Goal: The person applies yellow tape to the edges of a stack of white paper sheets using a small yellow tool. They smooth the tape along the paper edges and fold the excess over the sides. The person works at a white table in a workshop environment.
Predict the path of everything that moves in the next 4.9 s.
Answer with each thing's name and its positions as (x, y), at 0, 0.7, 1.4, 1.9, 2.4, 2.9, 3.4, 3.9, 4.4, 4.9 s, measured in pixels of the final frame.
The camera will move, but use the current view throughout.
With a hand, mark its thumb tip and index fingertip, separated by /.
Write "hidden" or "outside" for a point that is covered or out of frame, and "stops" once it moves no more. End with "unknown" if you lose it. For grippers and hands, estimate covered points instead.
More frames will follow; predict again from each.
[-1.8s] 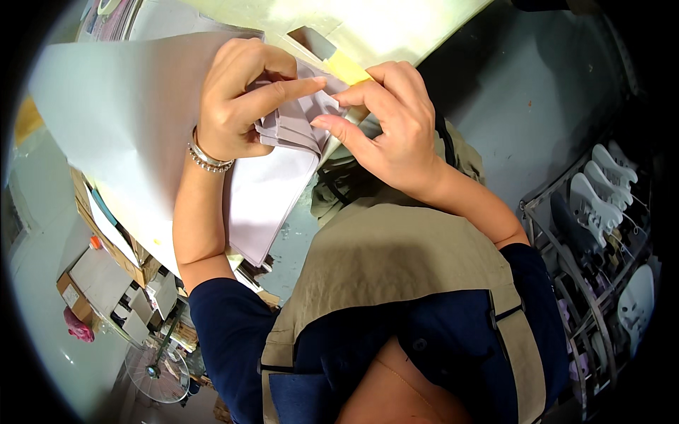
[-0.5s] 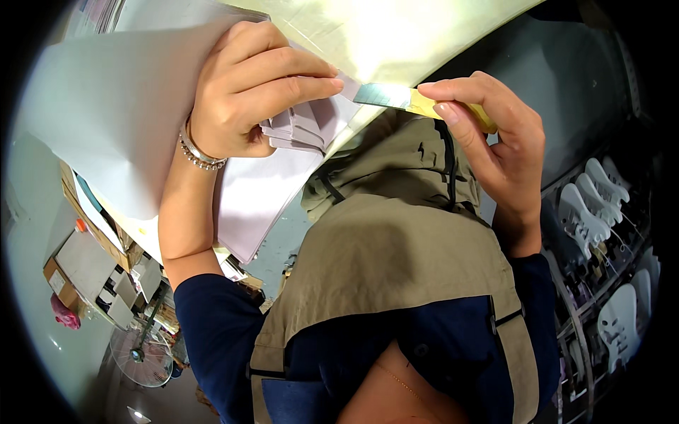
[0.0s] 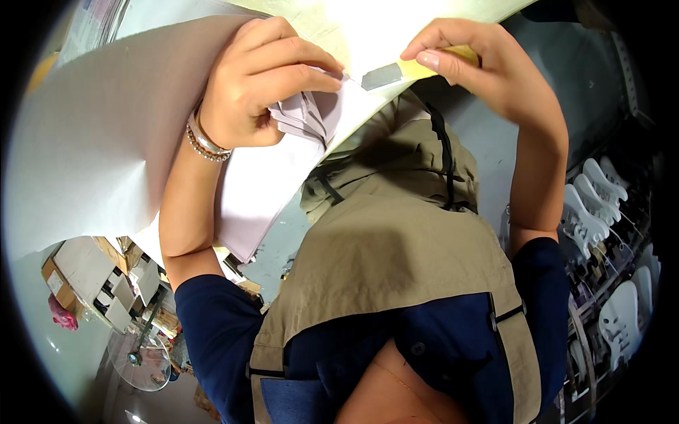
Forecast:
yellow-handled knife: (412, 69) (377, 95) (263, 248) (428, 104) (417, 105) (418, 107) (422, 107) (426, 102) (427, 107) (432, 93)
stack of white paper sheets: (253, 175) (239, 174) (237, 179) (249, 181) (258, 175) stops
left hand: (316, 137)/(323, 76) (288, 67)/(275, 74) (207, 10)/(241, 29) (299, 101)/(285, 85) (286, 113)/(293, 89) (304, 138)/(292, 92) (309, 148)/(295, 91) (285, 112)/(294, 96) (308, 154)/(295, 93) (311, 128)/(301, 94)
right hand: (421, 57)/(408, 54) (382, 84)/(370, 85) (266, 247)/(259, 240) (444, 103)/(434, 90) (430, 107)/(420, 89) (434, 111)/(423, 93) (436, 112)/(423, 92) (441, 107)/(430, 88) (445, 115)/(433, 93) (444, 93)/(436, 79)

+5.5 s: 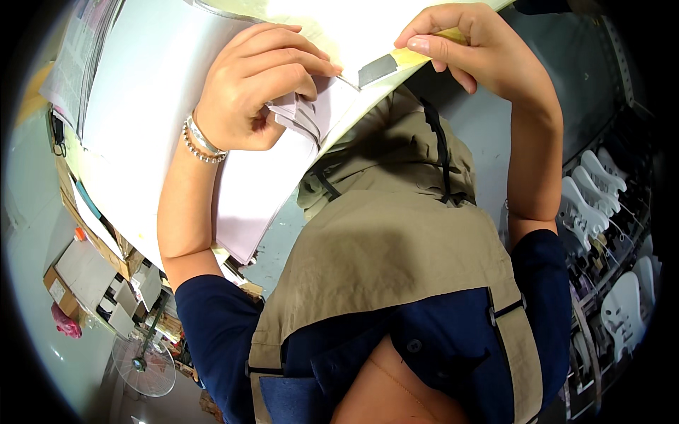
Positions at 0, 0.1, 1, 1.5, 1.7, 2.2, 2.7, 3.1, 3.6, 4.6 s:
yellow-handled knife: (406, 57) (402, 58) (384, 69) (345, 117) (305, 172) (279, 255) outside stops
stack of white paper sheets: (253, 174) (252, 174) (251, 170) (243, 169) (237, 172) (233, 152) (241, 156) (238, 149) (237, 135) hidden
left hand: (287, 120)/(291, 94) (285, 119)/(291, 94) (271, 106)/(290, 89) (268, 89)/(265, 80) (233, 73)/(253, 58) (207, 20)/(220, 43) (260, 77)/(266, 80) (275, 71)/(282, 53) (261, 58)/outside unknown
right hand: (410, 43)/(400, 50) (408, 45)/(398, 52) (388, 57)/(380, 61) (349, 107)/(347, 108) (306, 166)/(307, 165) (280, 257)/(276, 249) (402, 21)/outside (310, 155)/(302, 124) (290, 120)/(285, 91) unknown

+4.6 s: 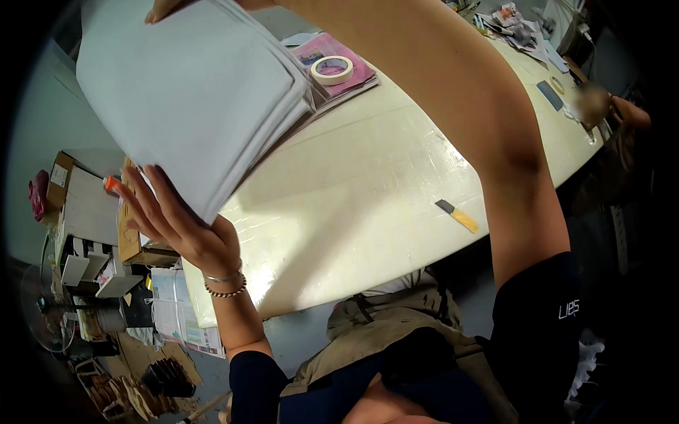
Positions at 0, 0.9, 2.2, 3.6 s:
stack of white paper sheets: (191, 95) (229, 96) (269, 96) (269, 96)
white masking tape roll: (331, 70) (330, 54) (337, 66) (337, 66)
black phone: (190, 107) (190, 107) (190, 104) (241, 219)
left hand: (191, 195)/(145, 165) (262, 97)/(256, 96) (193, 107)/(181, 105) (247, 256)/(208, 230)
right hand: (147, 20)/(148, 27) (335, 71)/(337, 66) (379, 103)/(370, 82) (433, 201)/(432, 192)

